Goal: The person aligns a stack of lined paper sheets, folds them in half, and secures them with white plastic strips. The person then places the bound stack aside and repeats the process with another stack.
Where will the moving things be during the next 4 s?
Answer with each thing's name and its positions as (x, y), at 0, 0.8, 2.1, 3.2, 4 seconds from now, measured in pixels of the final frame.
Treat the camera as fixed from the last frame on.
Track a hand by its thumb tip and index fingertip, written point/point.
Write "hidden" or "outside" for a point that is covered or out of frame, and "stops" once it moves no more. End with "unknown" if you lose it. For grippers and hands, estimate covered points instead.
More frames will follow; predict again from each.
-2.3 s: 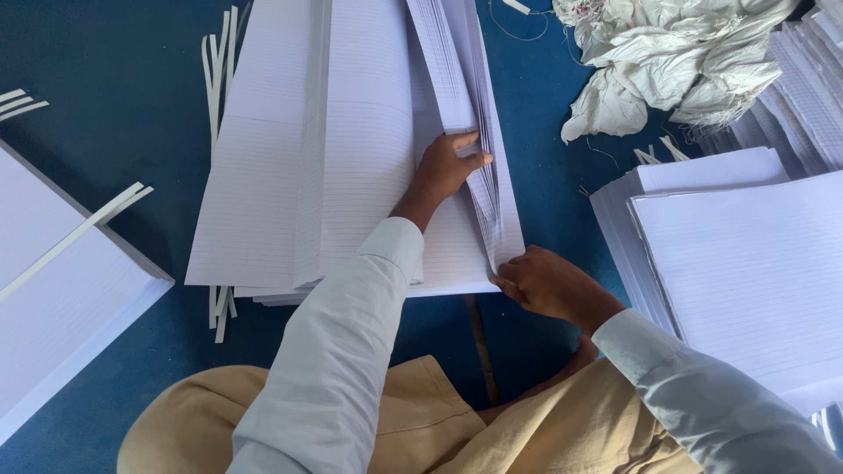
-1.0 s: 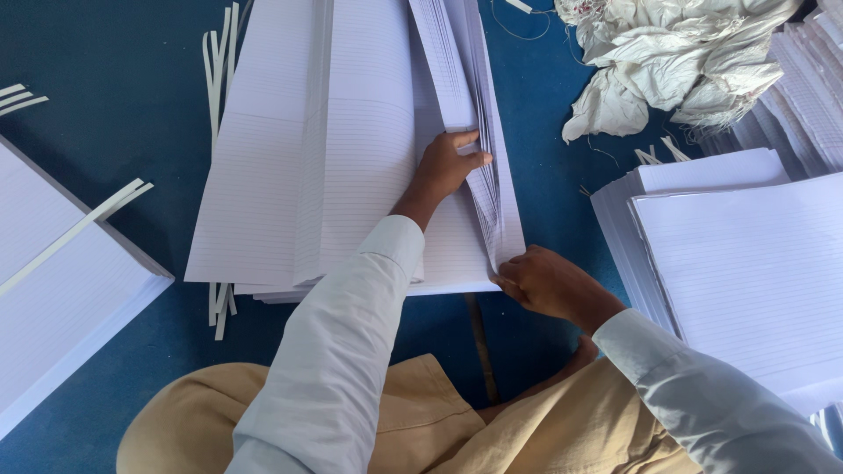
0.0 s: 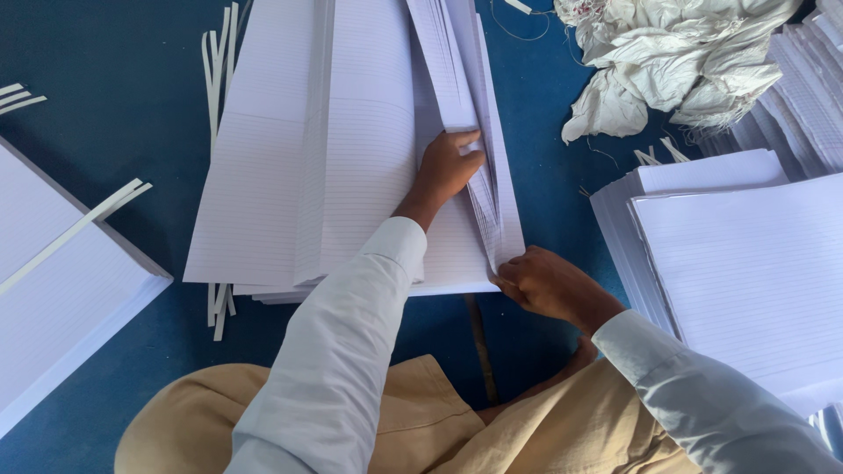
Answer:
right hand: (495, 287)/(512, 289) (496, 284)/(512, 288) (495, 285)/(507, 286) (495, 284)/(511, 287) (488, 283)/(526, 281)

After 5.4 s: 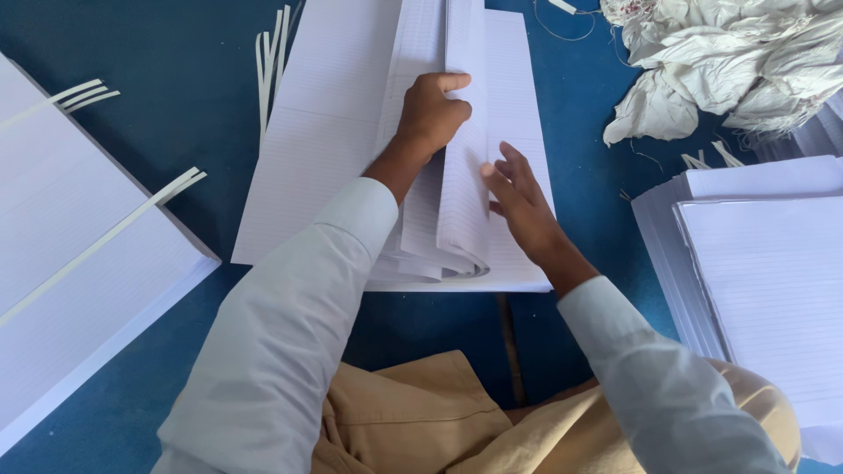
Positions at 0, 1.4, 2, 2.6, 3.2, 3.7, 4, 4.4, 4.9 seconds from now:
stack of lined paper sheets: (428, 137) (404, 131) (415, 124) stops
left hand: (464, 109)/(463, 72) (448, 108)/(451, 92) (510, 125)/(516, 121) (534, 154)/(531, 148) (530, 155)/(527, 150) (530, 154)/(529, 149) (531, 154)/(527, 148) (531, 154)/(526, 148) (533, 155)/(517, 150)
right hand: (482, 168)/(504, 147) (400, 211)/(435, 155) (411, 226)/(415, 209) (418, 251)/(419, 224) (538, 245)/(557, 233) (543, 238)/(555, 232) (546, 239)/(557, 232) (550, 229)/(556, 227) (551, 254)/(555, 285)

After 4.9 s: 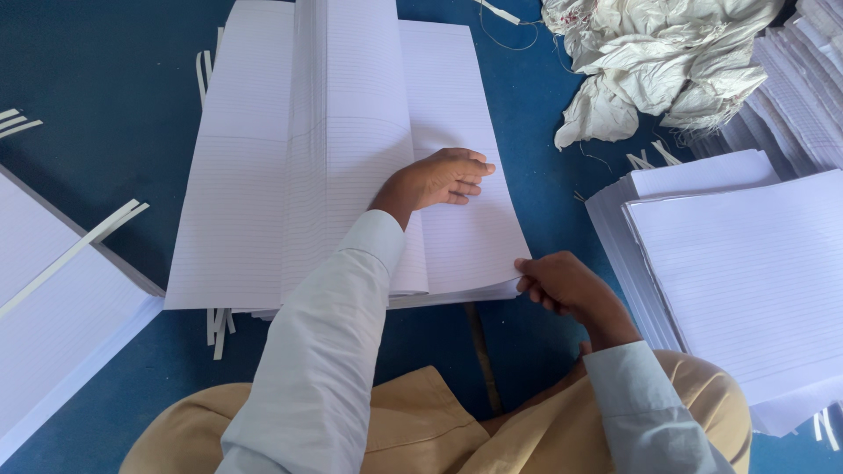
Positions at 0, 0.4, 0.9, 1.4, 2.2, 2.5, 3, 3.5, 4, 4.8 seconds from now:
left hand: (495, 166)/(480, 161) (492, 156)/(473, 155) (464, 123)/(453, 140) (456, 121)/(453, 137) (474, 143)/(458, 154) (471, 147)/(457, 152) (469, 147)/(452, 147) (460, 160)/(455, 121) (475, 149)/(478, 151) (461, 161)/(450, 111)
right hand: (519, 261)/(525, 292) (498, 251)/(515, 274) (486, 283)/(507, 290) (491, 289)/(509, 296) stops

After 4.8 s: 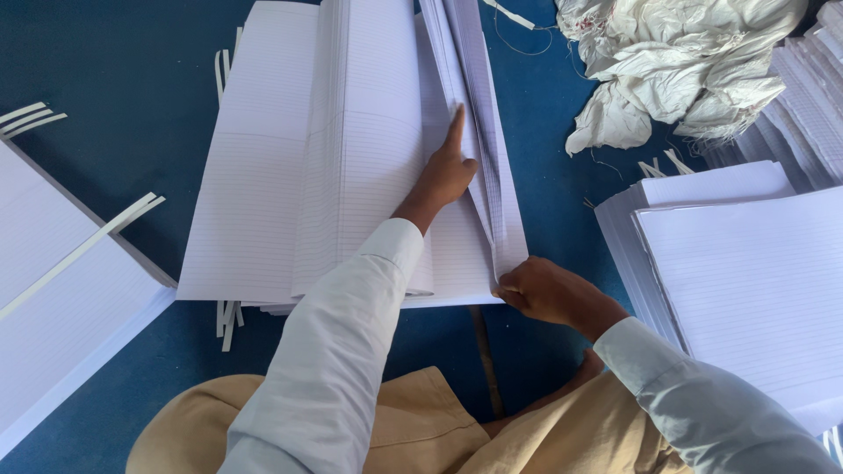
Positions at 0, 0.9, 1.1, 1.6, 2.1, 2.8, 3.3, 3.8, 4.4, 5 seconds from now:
stack of lined paper sheets: (399, 144) (399, 144) (398, 144) (398, 143) (398, 142) (398, 141) (394, 138) (395, 140) (390, 144) (374, 149)
left hand: (470, 162)/(461, 112) (485, 154)/(473, 140) (483, 157)/(472, 142) (473, 155)/(466, 108) (488, 150)/(474, 140) (477, 152)/(474, 157) (482, 146)/(477, 146) (426, 165)/(352, 112) (446, 181)/(382, 113) (514, 195)/(499, 130)
right hand: (495, 291)/(515, 300) (496, 292)/(506, 298) (496, 292)/(510, 299) (496, 291)/(510, 300) (494, 292)/(505, 298) (496, 298)/(523, 293) (499, 232)/(502, 205) (505, 220)/(510, 197) (512, 215)/(511, 207) (514, 216)/(501, 210)

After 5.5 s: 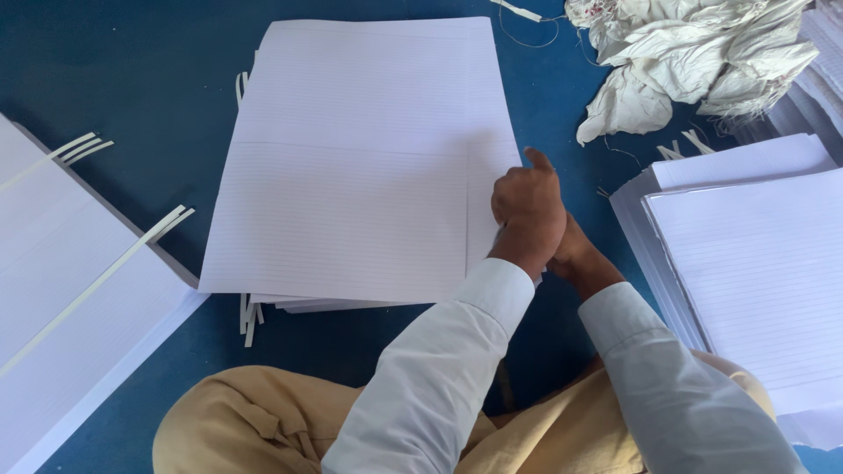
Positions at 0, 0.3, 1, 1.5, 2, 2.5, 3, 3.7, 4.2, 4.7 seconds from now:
stack of lined paper sheets: (377, 150) (381, 155) (389, 160) (392, 161) (402, 157) (406, 157) (404, 153) (407, 149) (406, 149) (414, 149)
left hand: (556, 212)/(522, 148) (541, 200)/(512, 179) (433, 328)/(428, 243) (489, 318)/(453, 241) (523, 293)/(483, 236) (379, 224)/(348, 200) (300, 226)/(268, 226) (314, 216)/(286, 207) (296, 208)/(286, 217) (312, 212)/(294, 216)
right hand: (513, 230)/(513, 211) (544, 199)/(519, 215) (514, 224)/(521, 224) (518, 218)/(521, 226) (515, 219)/(519, 223) (516, 220)/(517, 222) (521, 216)/(521, 223) (520, 210)/(521, 221) (521, 210)/(522, 222) (517, 221)/(520, 220)

